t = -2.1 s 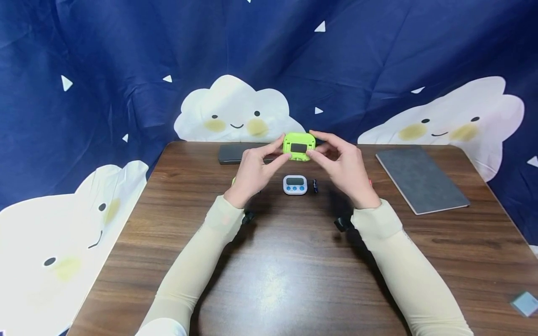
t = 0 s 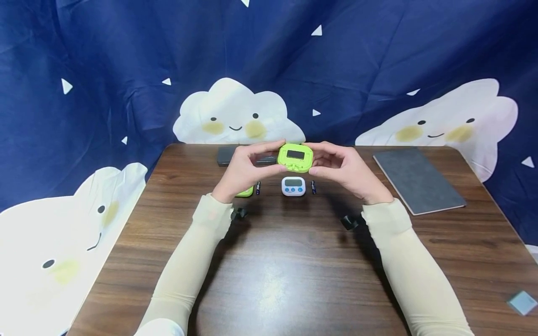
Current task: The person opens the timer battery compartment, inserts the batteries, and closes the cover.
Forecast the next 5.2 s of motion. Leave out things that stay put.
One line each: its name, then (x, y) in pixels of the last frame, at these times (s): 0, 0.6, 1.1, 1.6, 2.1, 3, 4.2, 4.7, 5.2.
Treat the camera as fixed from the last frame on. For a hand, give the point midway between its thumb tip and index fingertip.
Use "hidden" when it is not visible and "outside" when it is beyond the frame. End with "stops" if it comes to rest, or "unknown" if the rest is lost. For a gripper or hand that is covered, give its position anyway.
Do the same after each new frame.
green digital timer: (295, 157) (294, 150) (295, 146) (288, 147) (289, 152) (289, 156) (289, 157) (290, 158) (288, 153)
green battery cover: (298, 147) (299, 140) (302, 139) (297, 143) (298, 148) (298, 154) (300, 156) (333, 156) (372, 219)
right hand: (312, 159) (310, 154) (310, 151) (305, 155) (307, 155) (306, 152) (306, 152) (335, 151) (375, 213)

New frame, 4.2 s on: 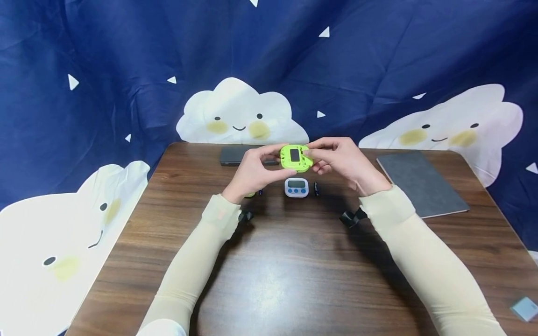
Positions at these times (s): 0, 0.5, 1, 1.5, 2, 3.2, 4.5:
green battery cover: (306, 157) (339, 157) (376, 222) (376, 227) stops
red battery: (373, 189) (373, 189) (373, 189) (373, 189) (373, 189) (372, 188) (300, 155)
right hand: (311, 153) (341, 153) (378, 216) (381, 223) (382, 222) (375, 190) (306, 160)

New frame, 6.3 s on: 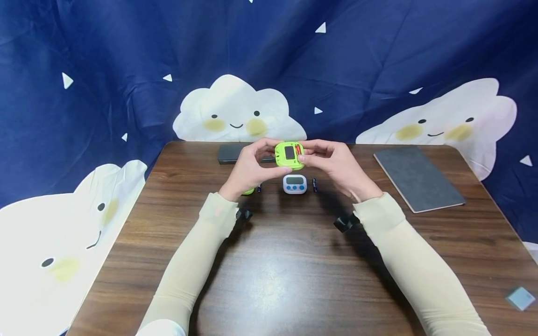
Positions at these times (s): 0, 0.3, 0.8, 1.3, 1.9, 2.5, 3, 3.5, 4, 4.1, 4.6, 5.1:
green battery cover: (372, 224) (372, 224) (372, 224) (372, 224) (373, 223) (373, 223) (375, 220) (334, 179) (305, 149) (304, 149) (302, 152) (300, 151)
right hand: (303, 152) (304, 153) (337, 171) (380, 219) (377, 224) (379, 227) (380, 223) (340, 180) (312, 150) stops

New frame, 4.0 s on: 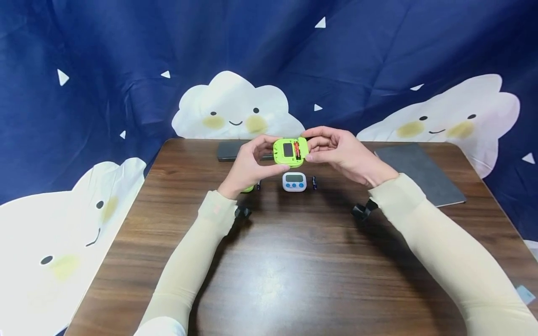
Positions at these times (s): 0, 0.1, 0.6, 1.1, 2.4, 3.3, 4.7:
right hand: (311, 148) (310, 148) (308, 149) (307, 149) (311, 150) (304, 158) (313, 148)

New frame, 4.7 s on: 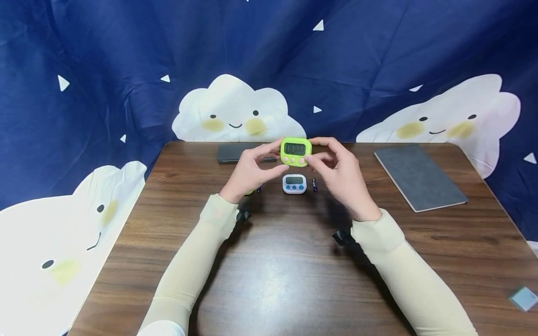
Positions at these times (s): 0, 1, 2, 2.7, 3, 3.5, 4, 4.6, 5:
green digital timer: (296, 152) (298, 154) (326, 160) (364, 178) (363, 180) (354, 179) stops
left hand: (293, 153) (294, 155) (320, 162) (355, 182) (353, 187) (350, 186) (296, 170) (293, 184) (293, 185)
right hand: (313, 150) (313, 154) (334, 163) (368, 182) (369, 183) (369, 183) (340, 174) (308, 182) (307, 184)

